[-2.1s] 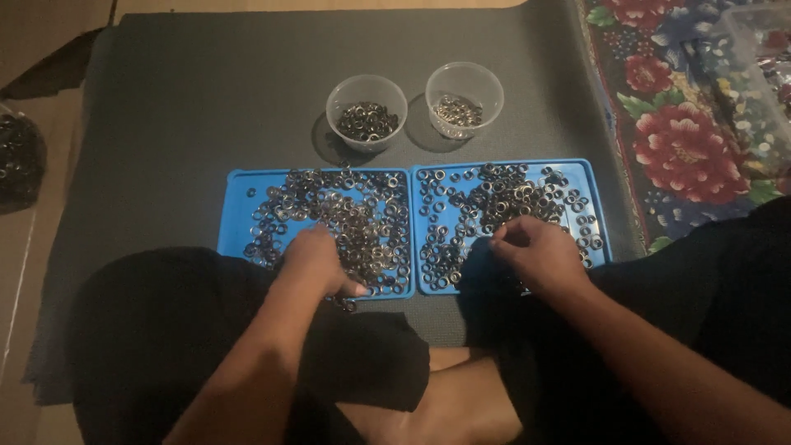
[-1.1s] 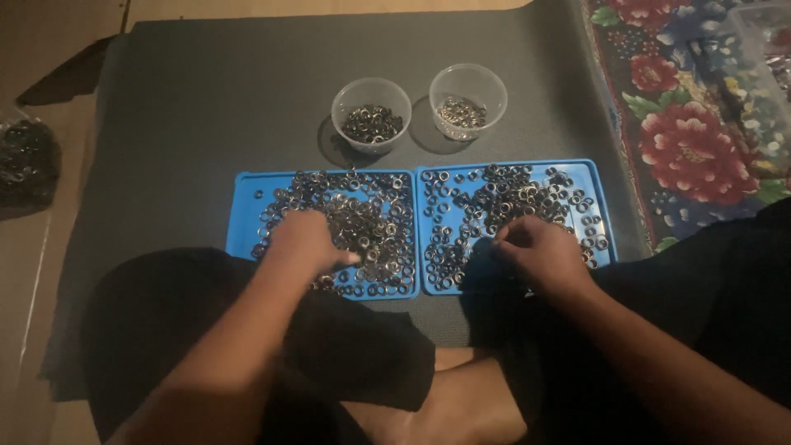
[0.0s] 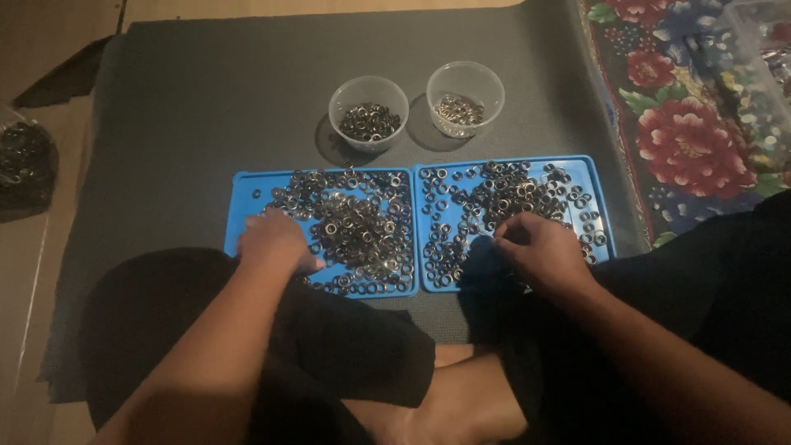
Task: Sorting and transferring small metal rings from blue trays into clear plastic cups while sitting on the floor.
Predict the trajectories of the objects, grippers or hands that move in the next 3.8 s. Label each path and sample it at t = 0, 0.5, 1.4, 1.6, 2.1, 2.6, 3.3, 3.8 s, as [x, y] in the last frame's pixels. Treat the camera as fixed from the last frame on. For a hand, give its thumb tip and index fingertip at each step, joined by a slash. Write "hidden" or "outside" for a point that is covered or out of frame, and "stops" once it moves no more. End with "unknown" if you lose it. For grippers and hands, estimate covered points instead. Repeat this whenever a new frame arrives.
left hand: [304, 235]/[273, 221] [350, 222]/[338, 224] [346, 219]/[341, 212] [352, 220]/[345, 218] [342, 220]/[344, 214] [347, 222]/[345, 217] [331, 219]/[337, 219] [339, 223]/[337, 217]
right hand: [503, 247]/[501, 234] [504, 250]/[505, 235] [505, 258]/[508, 243] [508, 247]/[511, 231] [514, 243]/[513, 225] [523, 242]/[513, 219] [522, 239]/[519, 222] [525, 233]/[519, 223]

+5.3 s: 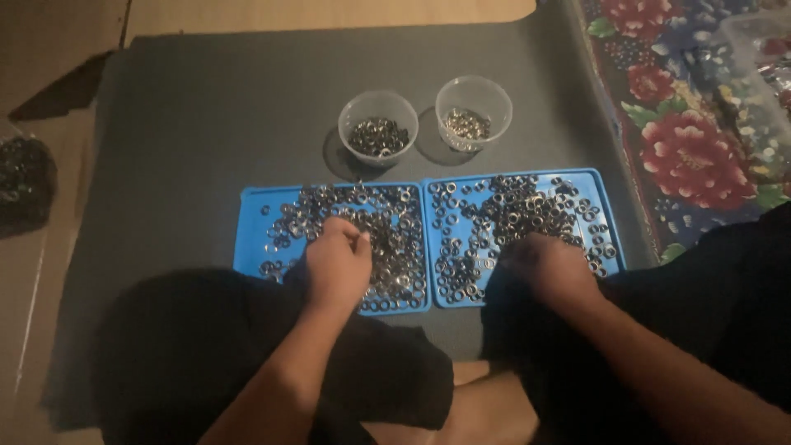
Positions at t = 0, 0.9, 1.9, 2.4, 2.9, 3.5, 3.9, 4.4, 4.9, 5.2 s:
left hand: [364, 238]/[354, 240] [384, 260]/[370, 243] [380, 239]/[364, 245] [369, 239]/[361, 246] [367, 240]/[359, 241] [370, 247]/[355, 252] [362, 247]/[353, 251] [363, 246]/[366, 250] [358, 252]/[364, 248] [361, 262]/[357, 245]
right hand: [519, 269]/[520, 259] [508, 244]/[510, 246] [529, 239]/[541, 240] [528, 241]/[537, 241] [533, 229]/[543, 228] [519, 262]/[527, 254] [522, 229]/[537, 230] [530, 241]/[542, 244] [525, 238]/[527, 237] [511, 229]/[514, 225]

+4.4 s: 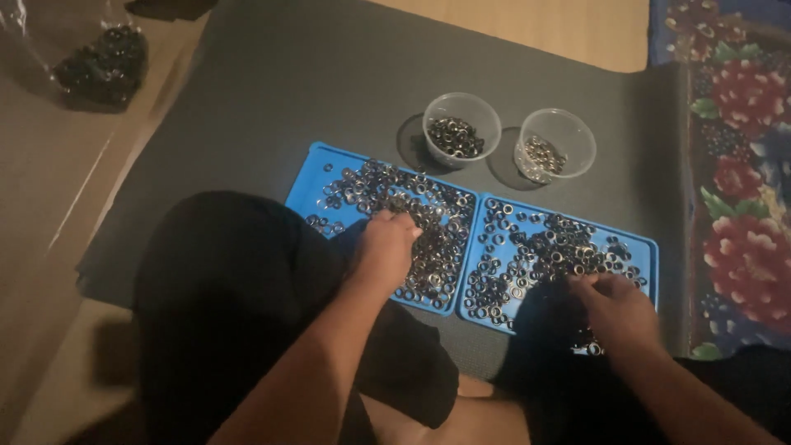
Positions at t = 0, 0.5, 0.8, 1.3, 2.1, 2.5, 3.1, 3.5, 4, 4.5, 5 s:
left hand: [412, 233]/[412, 238] [403, 237]/[409, 235] [402, 247]/[404, 231] [412, 223]/[402, 230] [422, 242]/[403, 239] [410, 226]/[413, 224] [428, 227]/[422, 224] [418, 208]/[415, 207] [427, 218]/[425, 215] [434, 220]/[429, 218] [433, 236]/[421, 229]
right hand: [577, 285]/[585, 292] [575, 281]/[574, 280] [566, 267]/[567, 264] [570, 279]/[570, 278] [559, 290]/[566, 282] [589, 275]/[590, 275] [585, 297]/[578, 278] [592, 274]/[597, 273] [565, 293]/[570, 287] [578, 278]/[580, 275] [583, 281]/[588, 278]

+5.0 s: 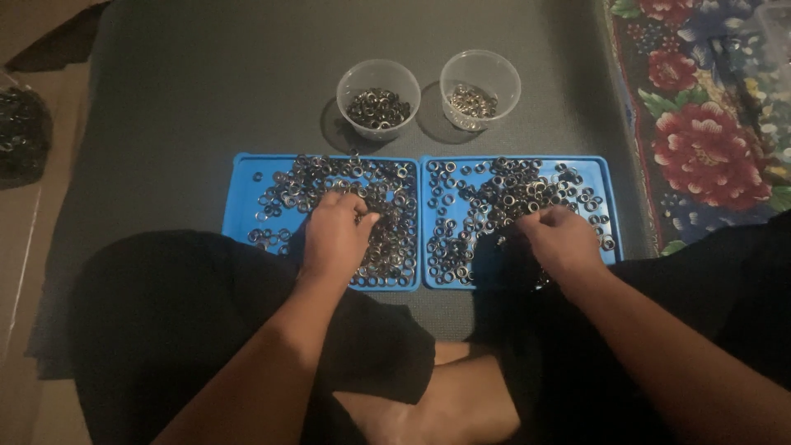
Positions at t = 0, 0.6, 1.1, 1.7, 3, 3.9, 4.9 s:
left hand: [375, 219]/[362, 215] [373, 224]/[361, 218] [366, 216]/[355, 218] [370, 210]/[359, 213] [369, 194]/[353, 210] [373, 214]/[358, 220] [363, 196]/[354, 222]
right hand: [528, 222]/[536, 217] [542, 211]/[555, 213] [542, 217]/[543, 219] [526, 236]/[530, 234] [519, 247]/[519, 234] [520, 252]/[520, 243] [520, 239]/[526, 231]

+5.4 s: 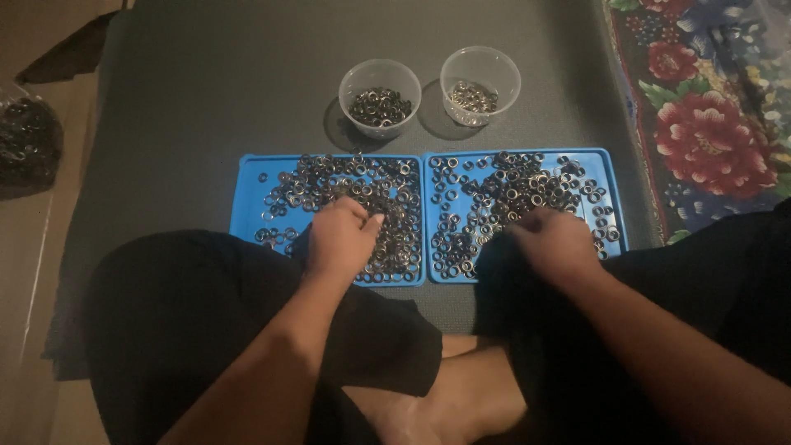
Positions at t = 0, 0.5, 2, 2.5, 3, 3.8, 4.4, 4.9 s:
left hand: [380, 223]/[362, 224] [360, 213]/[362, 212] [361, 215]/[354, 218] [366, 219]/[367, 212] [377, 228]/[371, 221] [369, 223]/[371, 222] [380, 225]/[369, 226] [365, 209]/[378, 230]
right hand: [518, 234]/[524, 231] [522, 218]/[531, 214] [513, 228]/[519, 224] [528, 219]/[536, 210] [517, 232]/[522, 216] [512, 232]/[505, 223] [507, 241]/[507, 228] [515, 235]/[504, 226]

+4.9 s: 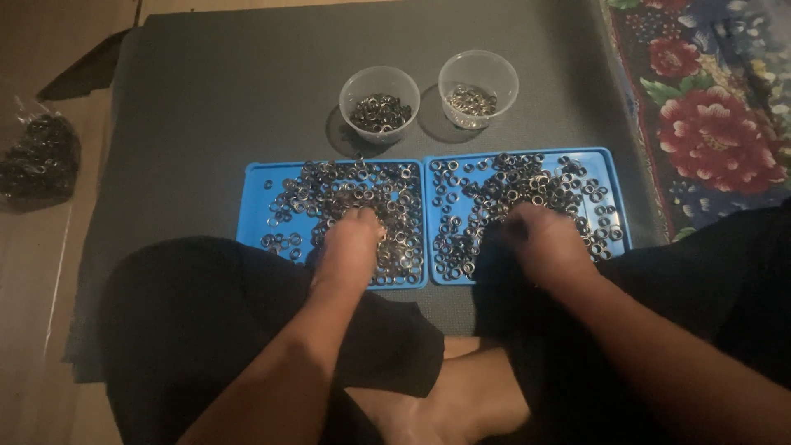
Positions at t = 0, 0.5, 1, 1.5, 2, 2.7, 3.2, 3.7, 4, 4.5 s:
small dark metal ring: hidden hidden hidden hidden hidden [380, 220] [361, 122] hidden hidden hidden
small dark metal ring: hidden hidden hidden hidden hidden hidden [497, 223] [492, 229] [491, 226] [399, 135]
left hand: [365, 214]/[380, 234] [393, 241]/[381, 235] [383, 235]/[377, 230] [373, 224]/[366, 219] [388, 230]/[389, 224] [385, 227]/[383, 220] [373, 121]/[363, 118] [381, 225]/[373, 212] [396, 246]/[394, 232] [388, 242]/[389, 226]
right hand: [517, 238]/[505, 229] [507, 234]/[504, 222] [515, 230]/[511, 218] [514, 227]/[515, 218] [515, 230]/[511, 218] [507, 238]/[497, 225] [499, 232]/[500, 219] [506, 241]/[491, 231] [509, 237]/[489, 229] [402, 146]/[407, 139]

